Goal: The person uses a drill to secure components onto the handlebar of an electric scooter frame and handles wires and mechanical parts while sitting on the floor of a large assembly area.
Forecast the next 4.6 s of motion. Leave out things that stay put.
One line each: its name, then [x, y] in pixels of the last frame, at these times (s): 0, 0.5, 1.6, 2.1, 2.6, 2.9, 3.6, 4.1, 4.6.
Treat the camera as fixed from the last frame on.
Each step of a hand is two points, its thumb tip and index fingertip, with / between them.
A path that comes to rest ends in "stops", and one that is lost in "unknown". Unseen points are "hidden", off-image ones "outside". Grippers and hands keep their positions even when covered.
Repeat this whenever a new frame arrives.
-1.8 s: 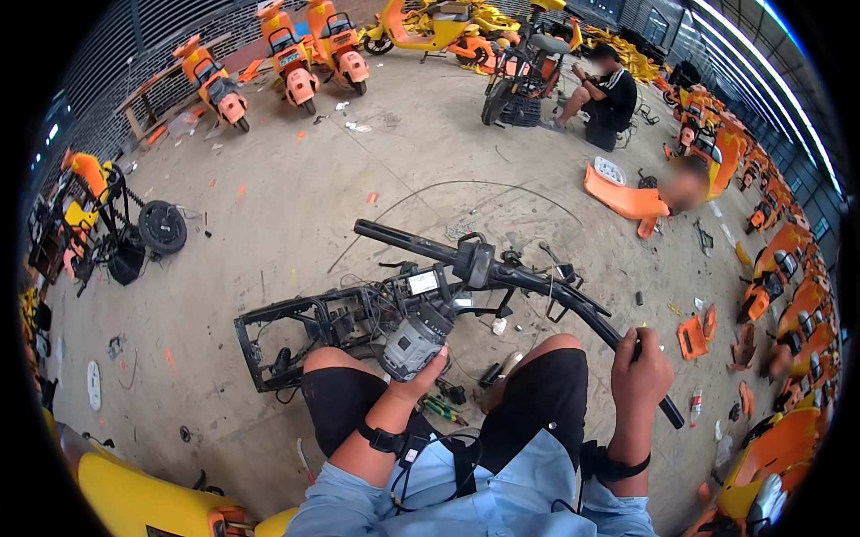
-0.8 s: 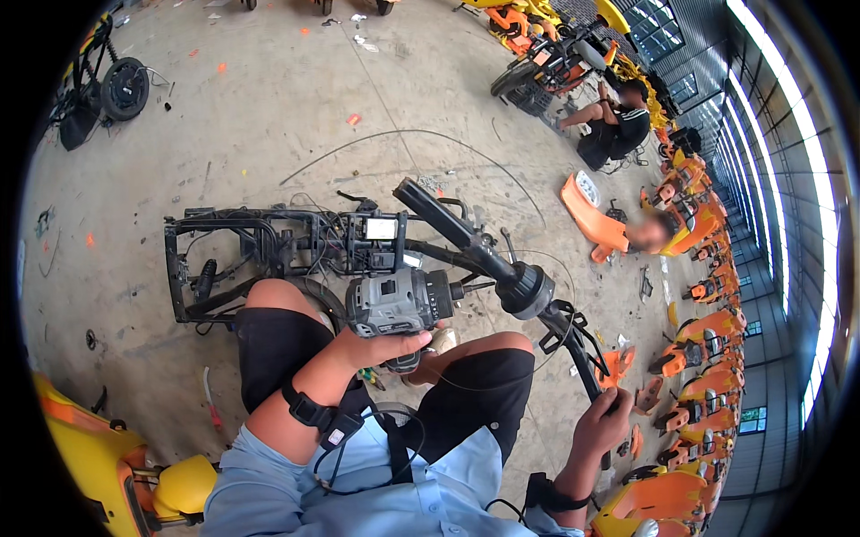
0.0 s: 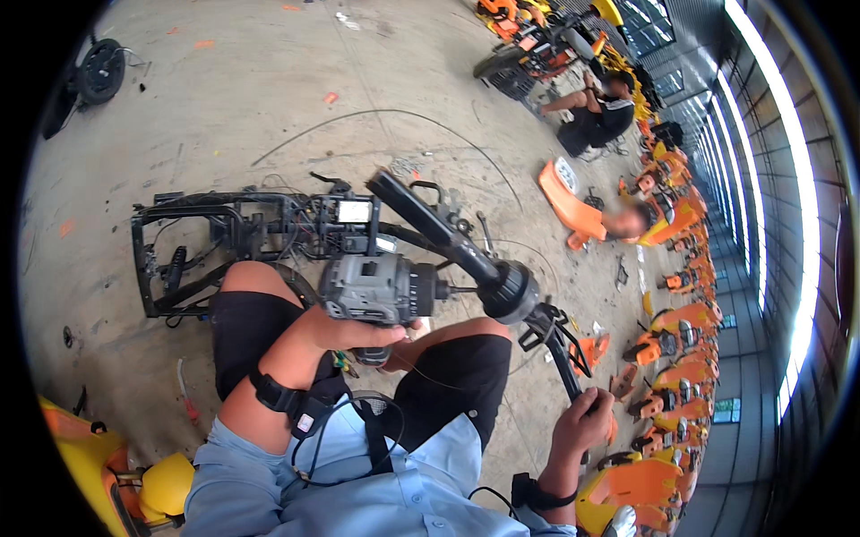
grey cordless drill: [376, 291] [368, 288] [465, 409] [451, 382] [436, 387] [440, 387] [469, 396] [462, 397] [475, 399]
black scooter handlebar with switch housing: [535, 317] [522, 314] [555, 334] [534, 322] [530, 319] [533, 320] [538, 324] stops
left hand: [402, 338]/[417, 294] [383, 345]/[405, 298] [456, 326]/[540, 253] [463, 309]/[493, 262] [459, 304]/[488, 255] [461, 307]/[490, 258] [467, 307]/[497, 262] [475, 315]/[503, 268] [469, 313]/[497, 270]
right hand: [593, 389]/[591, 393] [587, 392]/[599, 388] [426, 407]/[428, 385] [406, 410]/[426, 369] [396, 418]/[430, 367] [397, 422]/[423, 367] [425, 416]/[429, 393] [421, 424]/[430, 397] [429, 430]/[445, 394]

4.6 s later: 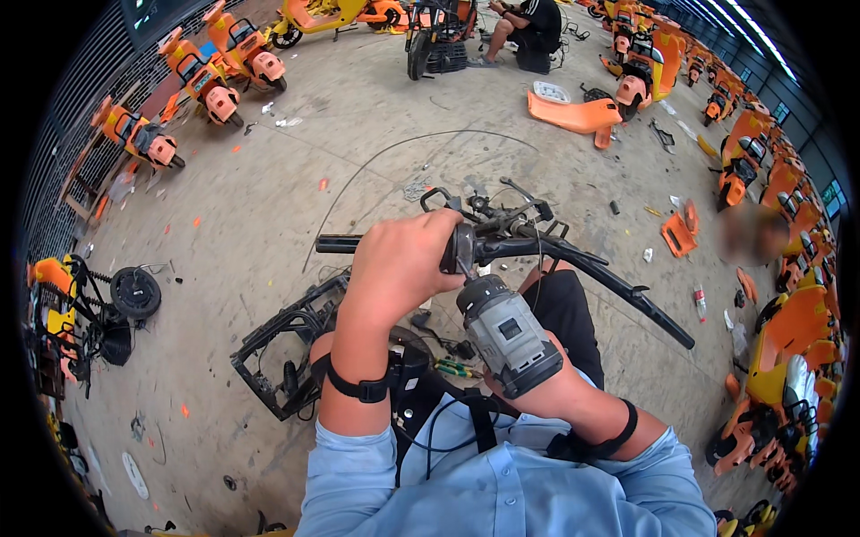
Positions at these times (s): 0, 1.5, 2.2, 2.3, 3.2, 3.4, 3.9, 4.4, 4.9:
grey cordless drill: [508, 336] [588, 327] [533, 317] [536, 310] [542, 296] [546, 296] [545, 301] [543, 302] [519, 330]
black scooter handlebar with switch housing: [524, 246] [539, 262] [546, 257] stops
left hand: [460, 271]/[452, 228] [461, 286]/[469, 236] [442, 286]/[458, 233] [441, 283]/[457, 232] [438, 282]/[454, 228] [440, 285]/[458, 230] [444, 284]/[458, 231] stops
right hand: [481, 380]/[478, 343] [561, 367]/[548, 330] [511, 354]/[496, 323] [518, 353]/[502, 325] [525, 348]/[514, 326] [530, 347]/[516, 322] [531, 352]/[516, 328] [528, 351]/[515, 334] [508, 365]/[508, 335]

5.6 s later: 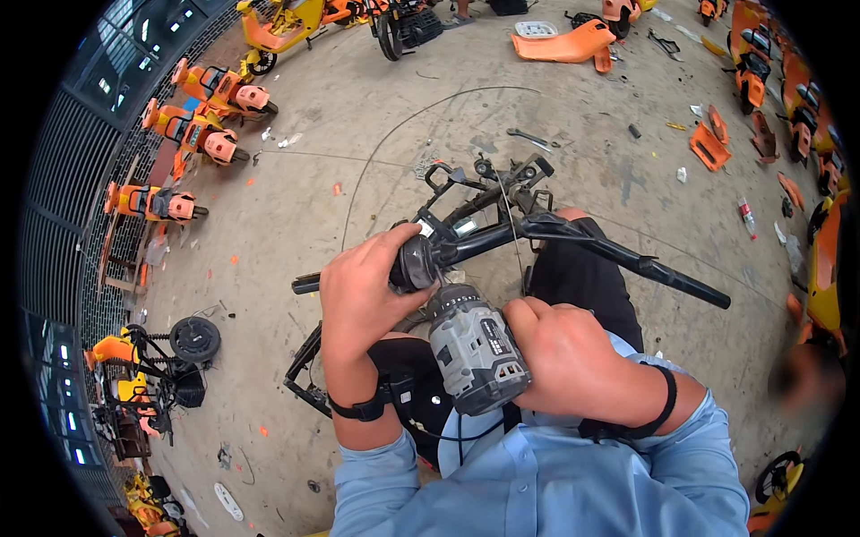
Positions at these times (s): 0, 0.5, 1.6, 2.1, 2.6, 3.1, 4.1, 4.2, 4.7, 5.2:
grey cordless drill: [476, 349] [477, 347] [570, 323] [629, 318] [668, 305] [650, 304] [651, 291] [648, 291] [653, 291] [644, 288]
black scooter handlebar with switch housing: [519, 228] [520, 228] [512, 229] [490, 242] [490, 238] [496, 237] [501, 231] [502, 233] [496, 235] [483, 239]
left hand: [427, 280]/[415, 231] [426, 283]/[415, 230] [423, 285]/[412, 233] [430, 297]/[417, 264] [437, 282]/[414, 282] [406, 293]/[400, 248] [403, 276]/[398, 253] [402, 275]/[398, 250] [409, 253]/[399, 235] [381, 264]/[374, 247]
right hand: [518, 367]/[526, 333] [521, 367]/[527, 331] [546, 363]/[534, 323] [576, 363]/[562, 320] [605, 297]/[622, 250] [603, 277]/[617, 245] [609, 274]/[615, 253] [612, 273]/[617, 251] [599, 275]/[619, 247] [597, 266]/[612, 247]

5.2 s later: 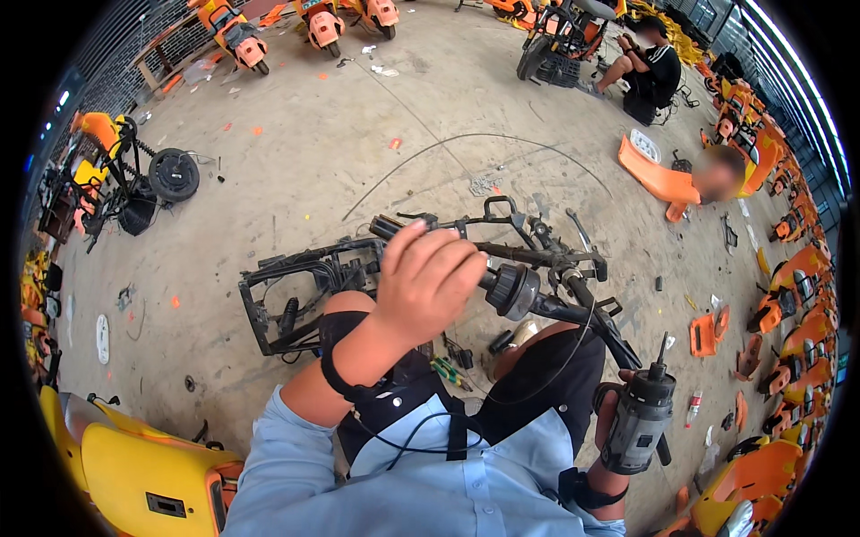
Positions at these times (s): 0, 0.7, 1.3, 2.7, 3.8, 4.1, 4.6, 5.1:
grey cordless drill: [637, 420] [628, 423] [601, 417] [596, 420] stops
left hand: [463, 267]/[485, 254] [454, 288]/[456, 249] [452, 295]/[477, 259] [507, 317]/[536, 275] [504, 329]/[501, 293] [504, 336]/[498, 296] [502, 322]/[502, 286] [511, 308]/[528, 276]

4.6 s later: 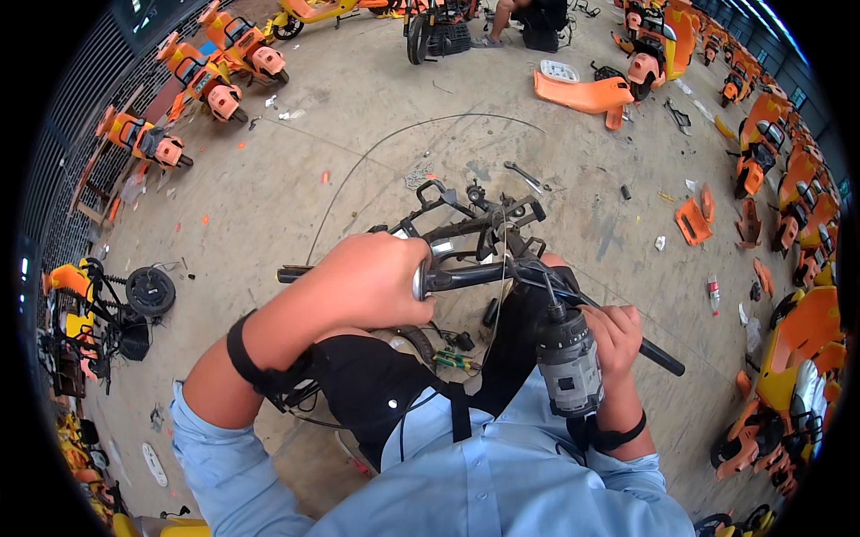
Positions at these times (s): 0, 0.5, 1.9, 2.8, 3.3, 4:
grey cordless drill: [568, 360] [561, 362] [613, 363] [647, 349] [649, 333] [659, 339]
black scooter handlebar with switch housing: [489, 273] [488, 273] [494, 282] [488, 289] [494, 290] [496, 290]
left hand: [423, 306]/[412, 275] [425, 291]/[422, 257] [419, 309]/[434, 256] [414, 321]/[434, 268] [418, 323]/[430, 272] [423, 309]/[423, 277]
right hand: [576, 332]/[581, 310] [571, 336]/[576, 310] [580, 339]/[605, 313] [597, 366]/[603, 327] [600, 356]/[615, 311] [605, 354]/[627, 307]

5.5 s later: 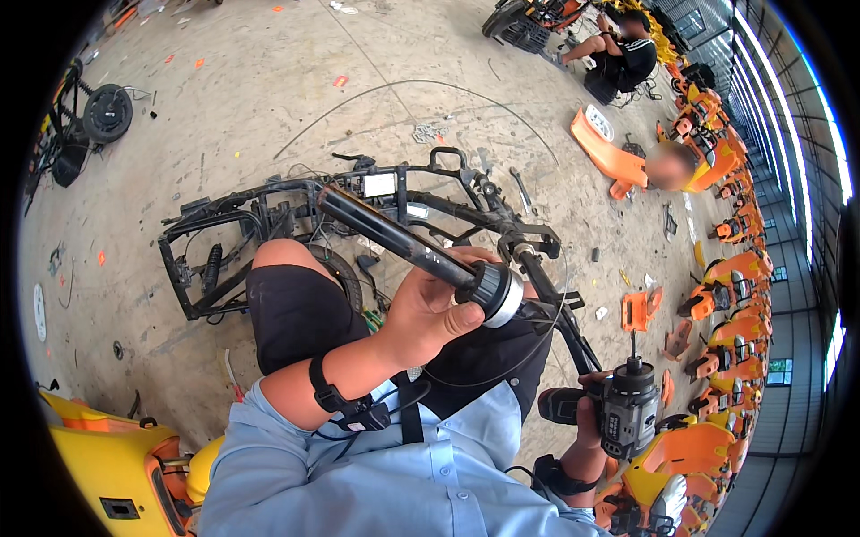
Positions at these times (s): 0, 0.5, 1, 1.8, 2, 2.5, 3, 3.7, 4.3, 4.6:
grey cordless drill: [626, 409] [626, 411] [629, 403] [612, 384] [607, 383] [613, 368] [614, 344] [594, 299] [589, 312] [586, 336]
black scooter handlebar with switch housing: [529, 310] [530, 308] [534, 298] [523, 284] [520, 281] [525, 277] [542, 243] [548, 178] [536, 175] [536, 197]
left hand: [479, 322]/[488, 259] [487, 300]/[478, 264] [450, 276]/[467, 247] [311, 198]/[314, 169] [311, 195]/[314, 166] [296, 163]/[315, 155] [305, 108]/[306, 105] [376, 184]/[367, 185] [411, 208]/[406, 199] [389, 177]/[383, 181]
right hand: [579, 401]/[602, 376] [581, 402]/[605, 378] [582, 397]/[608, 372] [571, 384]/[594, 355] [570, 381]/[590, 354] [571, 372]/[589, 350] [574, 344]/[592, 338] [568, 312]/[593, 303] [566, 317]/[586, 302] [569, 343]/[590, 305]

